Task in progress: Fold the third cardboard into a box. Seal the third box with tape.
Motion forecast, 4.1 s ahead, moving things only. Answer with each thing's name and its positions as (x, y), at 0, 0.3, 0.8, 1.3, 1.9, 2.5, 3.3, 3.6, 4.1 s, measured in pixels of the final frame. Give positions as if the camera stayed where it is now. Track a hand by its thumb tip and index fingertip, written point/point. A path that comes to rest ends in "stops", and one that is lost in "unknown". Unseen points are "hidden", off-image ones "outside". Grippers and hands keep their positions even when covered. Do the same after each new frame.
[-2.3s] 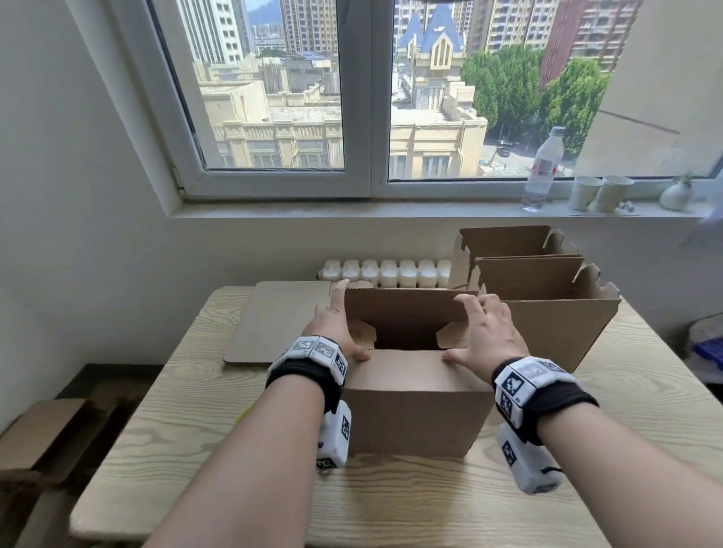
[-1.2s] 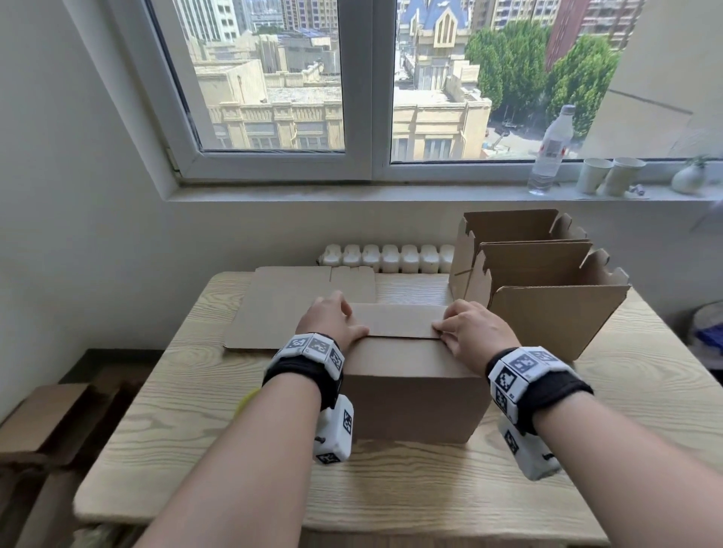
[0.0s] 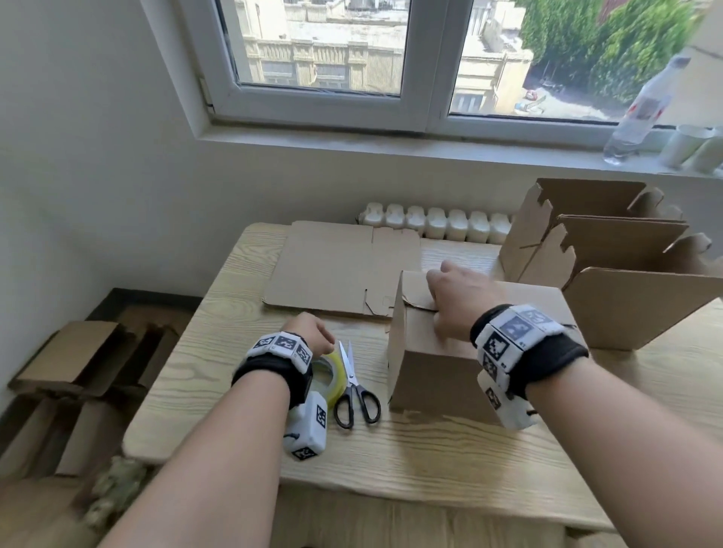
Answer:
brown cardboard box: (469, 350) (460, 345) (462, 344) (472, 356) (523, 375) stops
yellow tape roll: (324, 375) (322, 372) (310, 367) (331, 289) (463, 240) (509, 219) (517, 187) (537, 193) (551, 185)
left hand: (331, 347)/(335, 345) (340, 380)/(325, 377) (336, 381)/(325, 383) (336, 239)/(323, 275) (422, 161)/(422, 189) (435, 151)/(442, 166) (452, 114)/(442, 154) (468, 110)/(470, 158) (466, 108)/(464, 160)
right hand: (439, 309)/(436, 300) (437, 305)/(435, 307) (438, 302)/(436, 304) (442, 293)/(436, 294) (460, 188)/(446, 187) (477, 191)/(460, 195) (515, 173)/(495, 175) (494, 165)/(490, 179) (543, 151)/(508, 165)

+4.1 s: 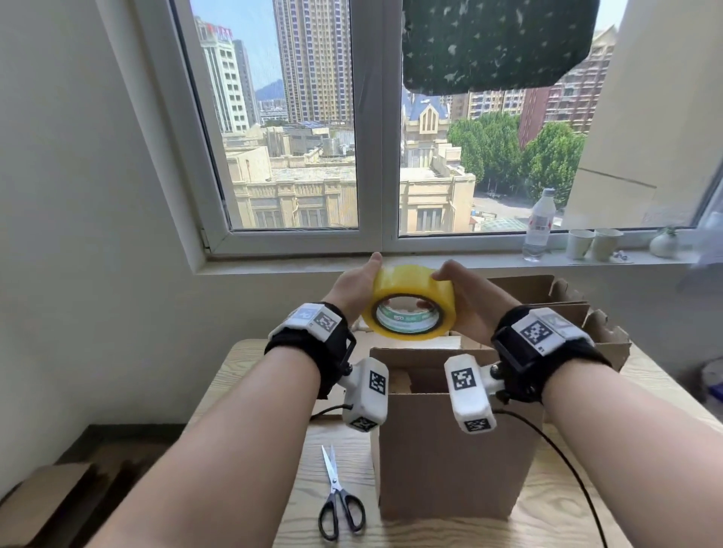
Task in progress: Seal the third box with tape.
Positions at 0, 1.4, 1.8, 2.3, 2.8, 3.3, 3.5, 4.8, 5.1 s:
yellow tape roll: (409, 303) (422, 319) (420, 316) (414, 309) (410, 310) (409, 304) (410, 307) (431, 292) (438, 289)
left hand: (382, 252)/(386, 283) (407, 261)/(409, 291) (411, 261)/(415, 288) (398, 254)/(401, 285) (394, 257)/(399, 282) (393, 257)/(401, 279) (393, 258)/(398, 279) (406, 275)/(402, 277) (410, 282)/(408, 287)
right hand: (426, 277)/(418, 282) (429, 283)/(423, 292) (420, 280)/(420, 293) (442, 284)/(429, 291) (431, 285)/(421, 294) (430, 281)/(418, 287) (434, 288)/(427, 292) (428, 311)/(426, 285) (432, 308)/(432, 286)

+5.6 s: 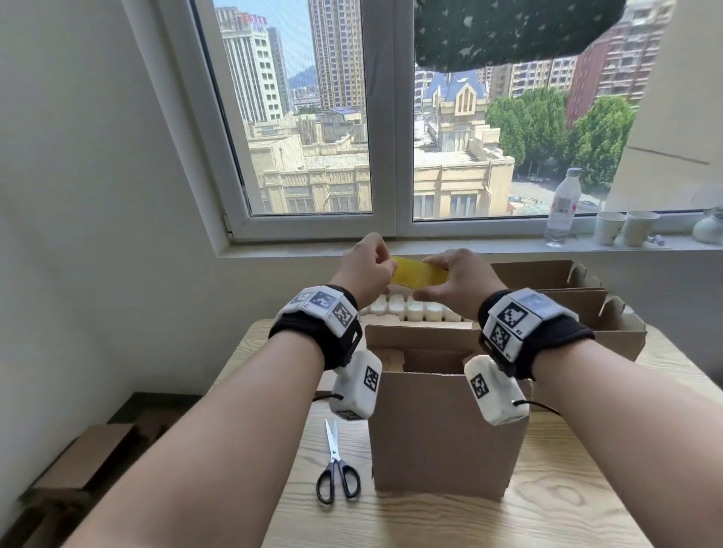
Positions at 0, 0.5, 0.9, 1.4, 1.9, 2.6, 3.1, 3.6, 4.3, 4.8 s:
yellow tape roll: (418, 273) (417, 286) (387, 274) (398, 316) (422, 340) (429, 350) (418, 347) (426, 354) (417, 355) (415, 355)
left hand: (392, 259)/(388, 263) (398, 250)/(391, 253) (351, 250)/(349, 259) (366, 318)/(374, 320) (396, 356)/(405, 353) (371, 359)/(369, 362) (366, 359)/(370, 365) (366, 367)/(367, 372) (362, 382)/(362, 391) (353, 366)/(353, 357)
right hand: (411, 294)/(415, 274) (416, 294)/(424, 261) (445, 367)/(437, 323) (444, 379)/(449, 382) (443, 377)/(451, 356) (449, 345)/(453, 329) (437, 330)/(433, 319) (449, 339)/(446, 329) (434, 335)/(430, 327) (432, 334)/(430, 327)

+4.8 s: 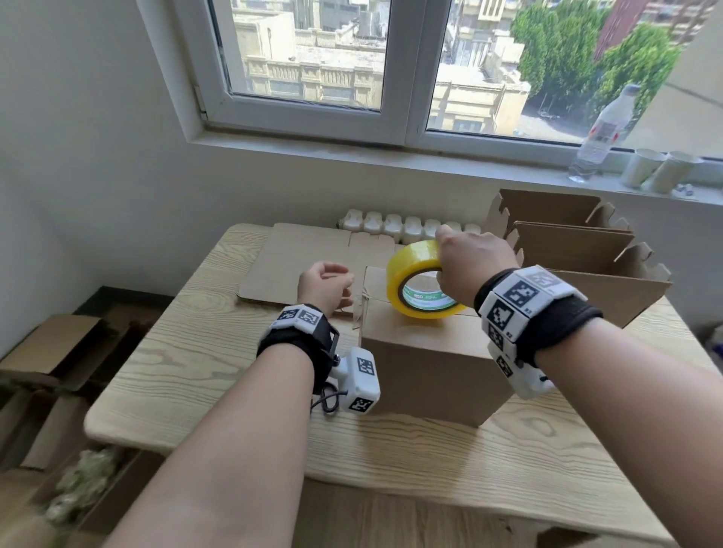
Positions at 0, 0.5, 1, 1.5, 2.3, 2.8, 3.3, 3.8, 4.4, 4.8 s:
yellow tape roll: (425, 280) (426, 281) (430, 276) (466, 285) (463, 290) (458, 288) (467, 282) (457, 286) (460, 287) (512, 298)
left hand: (347, 284)/(348, 275) (389, 326)/(399, 278) (377, 326)/(392, 282) (377, 325)/(391, 280) (397, 296)/(390, 275) (428, 307)/(418, 297) (419, 316)/(409, 303) (413, 307)/(411, 309) (418, 310)/(413, 306) (423, 307)/(412, 304)
right hand: (449, 258)/(449, 249) (453, 259)/(449, 250) (456, 272)/(452, 259) (497, 266)/(484, 254) (466, 247)/(456, 244) (455, 250)/(452, 248) (488, 264)/(475, 240) (460, 276)/(456, 249) (473, 272)/(464, 261) (517, 273)/(509, 271)

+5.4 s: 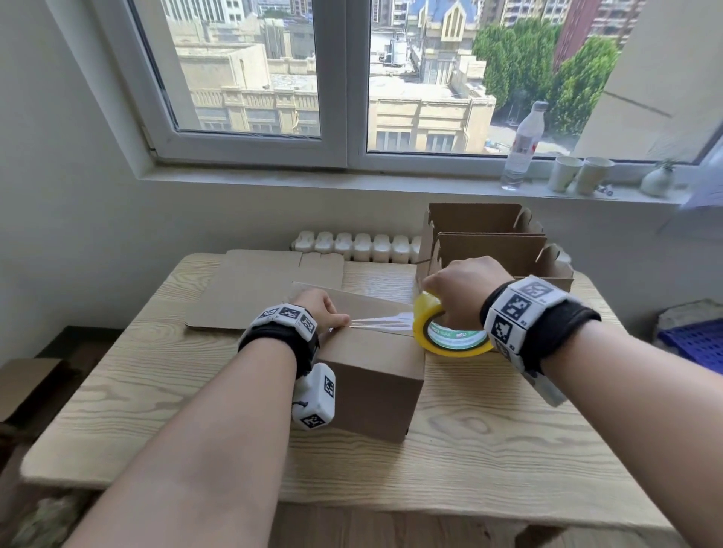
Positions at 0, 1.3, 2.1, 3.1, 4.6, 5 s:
brown cardboard box: (359, 365) (354, 363) (348, 357) (344, 356) (359, 350) (346, 368)
yellow tape roll: (453, 325) (459, 360) (456, 359) (454, 362) (348, 276) (314, 309)
left hand: (349, 316)/(335, 321) (369, 328)/(338, 315) (437, 337)/(411, 294) (437, 359)/(421, 292) (328, 352)/(321, 281) (309, 365)/(320, 333)
right hand: (438, 306)/(438, 299) (457, 340)/(457, 332) (462, 337)/(456, 333) (477, 357)/(470, 344) (372, 251)/(354, 230) (342, 287)/(351, 266)

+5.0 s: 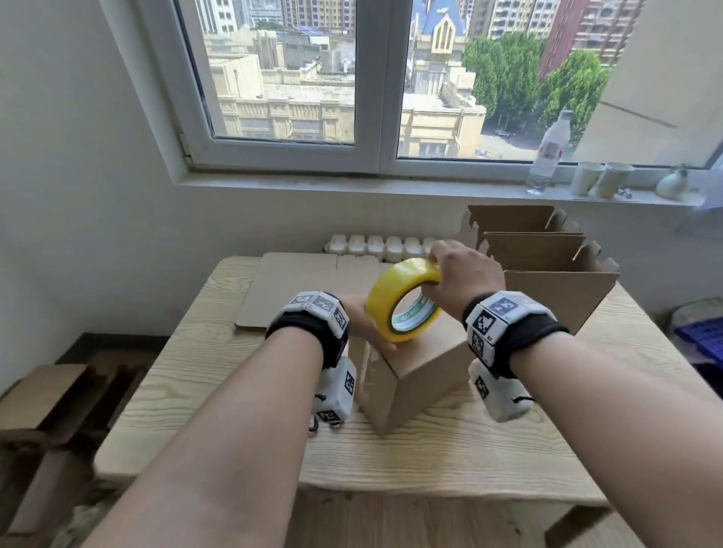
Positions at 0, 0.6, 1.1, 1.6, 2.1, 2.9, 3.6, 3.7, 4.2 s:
brown cardboard box: (416, 359) (397, 350) (420, 343) (421, 325) (424, 322) (426, 321) (432, 309) stops
yellow tape roll: (404, 299) (412, 299) (438, 285) (444, 265) (443, 267) (449, 266) stops
left hand: (392, 355)/(392, 325) (392, 344)/(377, 322) (428, 333)/(409, 308) (451, 311)/(426, 291) (439, 312)/(419, 294) (396, 322)/(377, 305) (276, 379)/(279, 369) (273, 381)/(277, 372) (274, 400)/(277, 395)
right hand: (425, 280)/(431, 260) (419, 293)/(430, 295) (448, 282)/(446, 282) (441, 257)/(441, 247) (437, 267)/(437, 249) (480, 319)/(471, 315) (337, 374)/(338, 379) (328, 378)/(329, 382) (310, 409)/(319, 403)

